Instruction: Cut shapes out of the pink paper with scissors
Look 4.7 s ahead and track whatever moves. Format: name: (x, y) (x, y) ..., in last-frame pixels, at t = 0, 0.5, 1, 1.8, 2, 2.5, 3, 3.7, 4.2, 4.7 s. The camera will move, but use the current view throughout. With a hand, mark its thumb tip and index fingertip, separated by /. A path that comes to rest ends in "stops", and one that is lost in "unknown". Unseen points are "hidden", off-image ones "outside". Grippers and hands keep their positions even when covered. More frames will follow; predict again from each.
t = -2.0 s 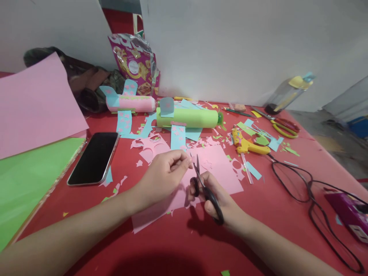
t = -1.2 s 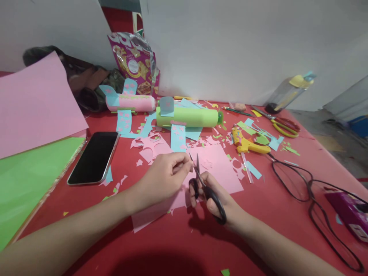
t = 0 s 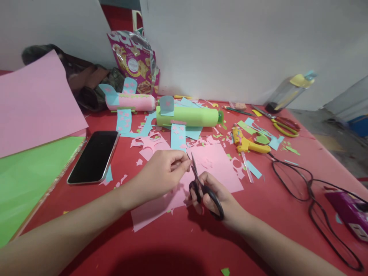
black-handled scissors: (201, 186) (202, 186) (202, 186) (202, 190) (202, 190) (202, 193) (200, 193) (202, 185) (202, 165) (197, 178)
small pink paper cutout: (191, 163) (193, 164) (194, 166) (195, 170) (196, 171) (196, 172) (196, 172) (195, 172) (190, 165) (180, 161)
left hand: (190, 161)/(181, 174) (192, 164)/(187, 176) (193, 163)/(192, 176) (196, 168)/(190, 184) (195, 170)/(190, 186) (196, 171)/(191, 189) (195, 172)/(191, 189) (196, 172)/(192, 188) (190, 165)/(191, 174) (178, 162)/(178, 165)
right hand: (205, 196)/(205, 191) (208, 195)/(206, 190) (207, 196)/(204, 191) (204, 197)/(200, 194) (205, 198)/(201, 196) (204, 199)/(199, 196) (201, 200)/(198, 198) (196, 190)/(201, 191) (204, 175)/(207, 174) (203, 181)/(201, 179)

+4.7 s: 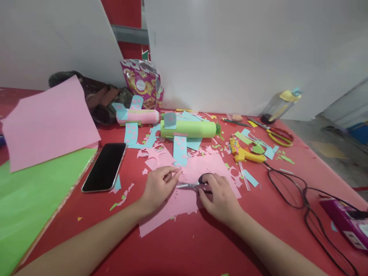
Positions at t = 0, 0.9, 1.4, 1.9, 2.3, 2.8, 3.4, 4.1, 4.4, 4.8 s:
yellow hot glue gun: (240, 153) (240, 153) (240, 153) (240, 153) (240, 153) (239, 153) (249, 144) (205, 149) (202, 148) (199, 151)
small pink paper cutout: (181, 170) (190, 186) (192, 181) (191, 186) (186, 178) (173, 163) (172, 161) hidden hidden hidden
left hand: (180, 171)/(180, 174) (186, 185)/(186, 191) (190, 185)/(191, 180) (189, 186)/(190, 192) (182, 178)/(184, 184) (171, 163)/(171, 168) (169, 163)/(174, 164) (167, 167)/(176, 162) (165, 167)/(173, 162) (168, 163)/(171, 168)
right hand: (203, 189)/(201, 187) (198, 186)/(195, 190) (200, 181)/(197, 183) (195, 186)/(193, 187) (226, 162)/(224, 156) (251, 160)/(246, 149) (253, 153)/(248, 144) (204, 157)/(206, 160) (203, 154)/(201, 157) (198, 157)/(199, 159)

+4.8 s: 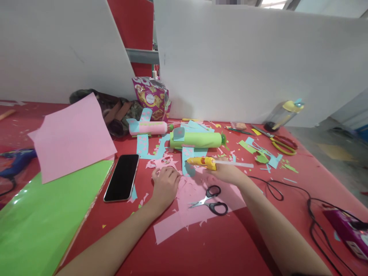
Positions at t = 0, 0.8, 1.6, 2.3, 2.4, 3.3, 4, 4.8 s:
yellow hot glue gun: (206, 163) (203, 168) (229, 160) (233, 161) stops
left hand: (178, 175)/(180, 178) (177, 173)/(179, 177) (179, 169)/(178, 172) (184, 164)/(179, 168) (184, 164)/(179, 168) unknown
right hand: (205, 168)/(206, 170) (206, 172)/(207, 173) (234, 165)/(231, 168) (237, 164)/(235, 168) (237, 164)/(235, 168) (233, 164)/(237, 170) stops

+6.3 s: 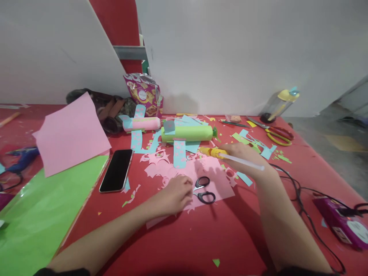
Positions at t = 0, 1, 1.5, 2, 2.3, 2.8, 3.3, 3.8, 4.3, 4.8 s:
black-handled scissors: (198, 191) (198, 191) (198, 191) (214, 206) (209, 205) (185, 174) (172, 197) (172, 200) (161, 196) (161, 196)
yellow hot glue gun: (215, 153) (215, 152) (215, 152) (215, 151) (215, 152) (214, 151) (207, 155) (210, 164) (217, 158) (217, 156)
left hand: (191, 196)/(191, 199) (179, 167)/(179, 171) (211, 205)/(212, 204) (219, 201)/(217, 203) (221, 205)/(218, 207) (179, 165)/(187, 170) (170, 187)/(172, 192) (172, 190)/(173, 192) (196, 196)/(200, 194) (200, 195)/(204, 193)
right hand: (219, 154)/(222, 158) (221, 155)/(223, 159) (223, 156)/(221, 157) (221, 155)/(224, 158) (221, 155)/(223, 158) (220, 155)/(220, 157) (208, 162)/(207, 155) (212, 169)/(212, 159) (208, 167)/(211, 172) (206, 165)/(209, 170)

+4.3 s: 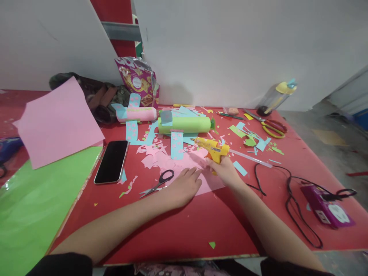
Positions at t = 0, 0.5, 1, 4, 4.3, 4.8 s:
yellow hot glue gun: (215, 149) (215, 148) (218, 147) (197, 152) (198, 152) (211, 146)
left hand: (194, 186)/(197, 184) (197, 185)/(201, 183) (195, 187)/(197, 186) (170, 148)/(168, 151) (170, 147)/(169, 151) (179, 147)/(177, 149)
right hand: (206, 158)/(209, 163) (204, 156)/(207, 161) (208, 155)/(209, 159) (195, 161)/(186, 150) (196, 159)/(195, 158) (206, 153)/(209, 162)

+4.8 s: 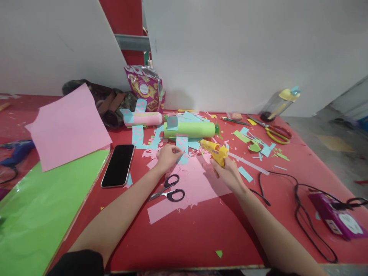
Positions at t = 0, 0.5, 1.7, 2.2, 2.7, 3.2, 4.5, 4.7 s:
yellow hot glue gun: (217, 152) hidden (222, 151) (226, 150) (226, 150) (225, 151) (215, 157) (210, 158)
left hand: (184, 152)/(181, 153) (182, 151)/(180, 152) (192, 164)/(192, 165) (205, 166)/(206, 169) (198, 174)/(198, 175) (198, 172)/(198, 175) (198, 174)/(199, 178) (197, 176)/(198, 178)

